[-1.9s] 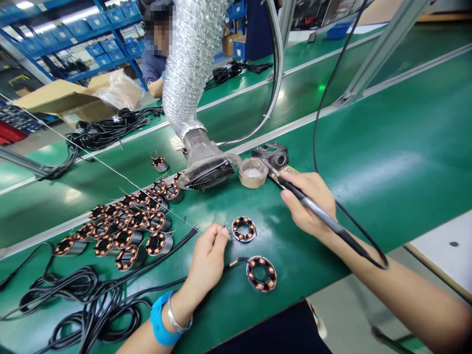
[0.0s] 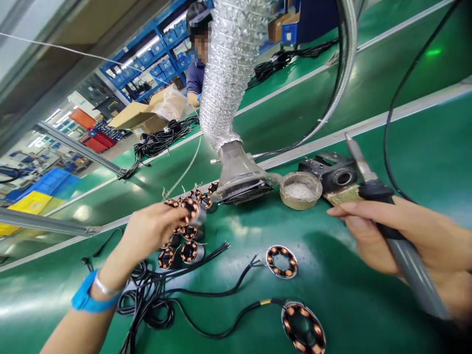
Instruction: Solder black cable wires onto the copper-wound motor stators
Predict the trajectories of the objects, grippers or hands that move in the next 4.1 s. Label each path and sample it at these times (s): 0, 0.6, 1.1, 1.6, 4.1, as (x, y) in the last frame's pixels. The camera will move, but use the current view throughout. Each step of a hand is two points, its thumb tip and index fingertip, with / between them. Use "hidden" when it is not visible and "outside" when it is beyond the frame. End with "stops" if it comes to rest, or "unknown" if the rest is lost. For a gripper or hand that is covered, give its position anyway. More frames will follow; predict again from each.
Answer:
soldering iron: (392, 234) (337, 269) (298, 282) (297, 277) (248, 235)
copper-wound stator: (282, 262) (281, 263) (280, 264) (280, 263) (218, 252)
copper-wound stator: (303, 327) (303, 327) (303, 327) (303, 327) (235, 287)
copper-wound stator: (174, 209) (228, 224) stops
copper-wound stator: (192, 210) (250, 226) stops
black power cable: (147, 290) (147, 290) (138, 305) (141, 297) outside
black power cable with yellow label: (155, 310) (155, 310) (155, 310) (155, 310) outside
left hand: (180, 216)/(189, 212) (233, 241)/(244, 231) (254, 263)/(254, 274) (256, 264)/(261, 276) outside
right hand: (345, 214)/(336, 212) (300, 259)/(298, 258) (280, 270)/(271, 273) (277, 272)/(271, 272) (240, 266)/(222, 242)

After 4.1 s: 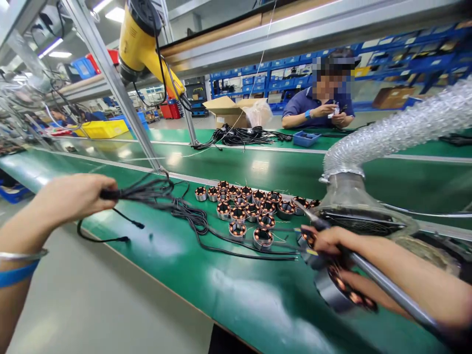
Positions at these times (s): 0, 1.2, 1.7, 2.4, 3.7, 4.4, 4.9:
soldering iron: (354, 256) (319, 163) (390, 290) (391, 321) outside outside outside
copper-wound stator: (313, 250) (279, 165) (314, 179) stops
copper-wound stator: (339, 288) (289, 161) (327, 177) stops
copper-wound stator: (336, 250) (336, 250) (336, 250) (353, 307) (357, 307) (341, 303) (342, 305)
black power cable: (122, 195) (229, 160) stops
black power cable with yellow label: (129, 197) (230, 163) stops
left hand: (113, 202)/(109, 195) (196, 164)/(199, 172) (311, 250)/(311, 234) (324, 268)/(320, 278) (295, 324)/(293, 334) (344, 319)/(335, 272) (344, 318)/(333, 271)
right hand: (323, 276)/(305, 245) (289, 158)/(285, 149) (364, 267)/(354, 264) (357, 321)/(363, 300) (400, 340)/(426, 330) outside outside

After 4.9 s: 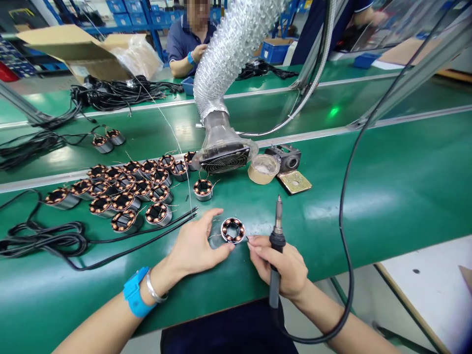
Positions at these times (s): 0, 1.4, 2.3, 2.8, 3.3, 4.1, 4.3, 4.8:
soldering iron: (277, 258) (267, 240) (270, 226) (269, 230) (244, 229) (248, 231) (252, 232) (254, 227)
black power cable: (59, 241) (59, 241) (59, 241) (59, 241) (59, 241) (59, 241) (59, 241) (63, 258)
left hand: (229, 245)/(221, 211) (232, 244)/(227, 223) (233, 245)/(229, 223) (231, 250)/(223, 220) (222, 224)/(215, 240) (226, 221)/(221, 233) (223, 241)/(219, 240) (196, 256)/(196, 251)
right hand: (254, 250)/(253, 254) (255, 237)/(246, 237) (241, 233)/(243, 213) (243, 230)/(243, 215) (229, 247)/(226, 226) (234, 248)/(230, 228) stops

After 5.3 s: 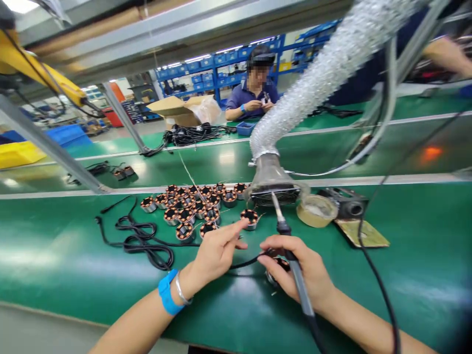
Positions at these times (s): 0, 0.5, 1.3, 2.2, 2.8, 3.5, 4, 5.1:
soldering iron: (292, 258) (292, 264) (276, 266) (290, 268) (285, 264) (282, 266) (293, 260) (340, 279)
black power cable: (151, 251) (160, 244) (160, 247) (162, 245) (163, 244) (161, 245) (162, 245) (166, 245)
left hand: (235, 235)/(250, 225) (258, 255)/(260, 271) (263, 263)/(266, 272) (258, 258)/(253, 268) (255, 262)/(248, 267) (255, 261)/(253, 268) stops
right hand: (265, 257)/(268, 246) (271, 259)/(269, 252) (265, 259)/(256, 259) (278, 261)/(264, 257) (269, 257)/(258, 247) (268, 257)/(259, 253) (272, 256)/(266, 244) (306, 268)/(299, 260)

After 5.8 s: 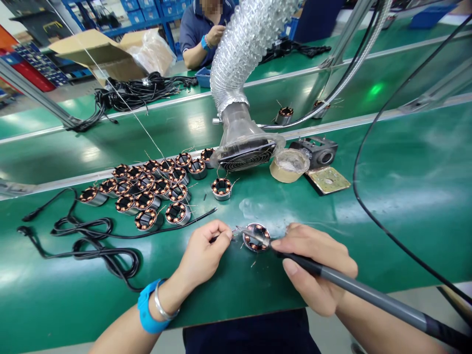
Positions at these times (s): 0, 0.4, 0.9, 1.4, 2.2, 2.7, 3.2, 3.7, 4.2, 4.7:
soldering iron: (321, 270) (321, 268) (307, 254) (266, 253) (275, 242) (335, 252) (329, 259) (337, 291) (343, 290) (301, 257)
right hand: (290, 259)/(275, 249) (290, 258)/(274, 246) (274, 239)/(262, 222) (249, 241)/(235, 242) (256, 233)/(247, 230) (298, 242)/(288, 232) (293, 250)/(284, 242) (302, 275)/(285, 261) (305, 271)/(290, 257) (269, 236)/(259, 228)

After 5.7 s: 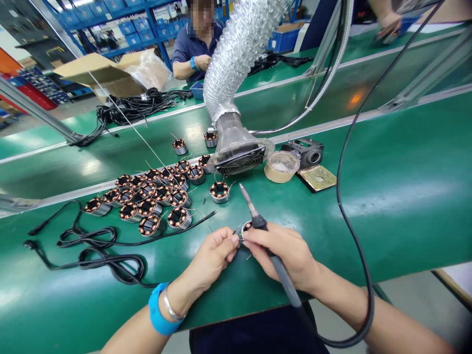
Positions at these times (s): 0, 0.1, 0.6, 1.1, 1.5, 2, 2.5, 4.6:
soldering iron: (273, 255) (284, 251) (274, 253) (338, 261) (334, 255) (332, 281) (345, 291) hidden
left hand: (241, 233)/(231, 248) (242, 233)/(231, 249) (240, 231)/(229, 247) (238, 232)/(229, 247) (239, 233)/(230, 247) (241, 232)/(231, 247) (240, 232)/(232, 247) (123, 165)/(121, 160)
right hand: (257, 244)/(246, 239) (257, 253)/(253, 239) (256, 238)/(250, 237) (302, 250)/(288, 236) (298, 246)/(285, 237) (297, 266)/(284, 256) (308, 271)/(297, 254) unknown

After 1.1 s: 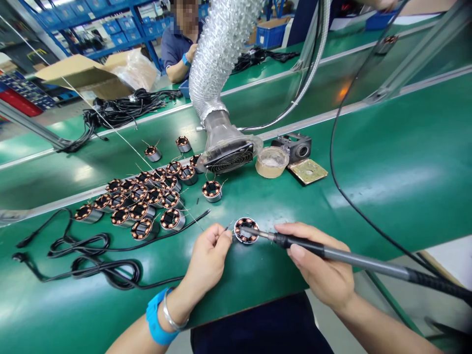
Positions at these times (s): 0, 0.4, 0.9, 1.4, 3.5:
soldering iron: (324, 252) (321, 245) (319, 272) (330, 280) hidden
black power cable: (111, 268) (111, 268) (110, 269) (108, 268) (120, 266)
left hand: (231, 230)/(223, 245) (232, 231)/(224, 246) (234, 230)/(225, 246) (233, 230)/(226, 245) (114, 170)/(112, 164)
right hand: (291, 243)/(278, 231) (288, 239)/(276, 232) (286, 259)/(273, 250) (297, 264)/(284, 247) unknown

